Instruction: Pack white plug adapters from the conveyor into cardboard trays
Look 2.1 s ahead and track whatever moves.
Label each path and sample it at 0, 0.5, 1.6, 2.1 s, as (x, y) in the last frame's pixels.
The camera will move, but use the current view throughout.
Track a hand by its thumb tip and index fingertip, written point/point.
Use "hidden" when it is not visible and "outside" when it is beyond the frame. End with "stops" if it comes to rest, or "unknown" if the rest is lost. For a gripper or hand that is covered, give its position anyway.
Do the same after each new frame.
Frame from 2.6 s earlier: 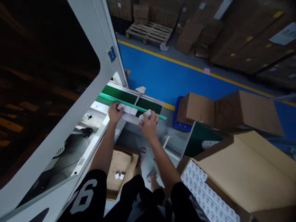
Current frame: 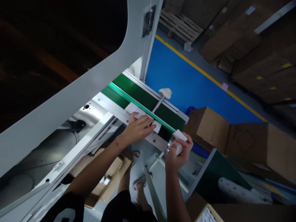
row of small white boxes: (142, 118) (124, 102) hidden hidden
handful of small white boxes: (178, 141) (173, 145) (154, 126) (145, 119)
left hand: (150, 130)/(156, 128) (155, 131)/(155, 131) (153, 128)/(154, 120) (142, 125)/(144, 118)
right hand: (174, 144)/(174, 141) (169, 149)/(169, 146) (158, 132)/(161, 128) (150, 130)/(156, 125)

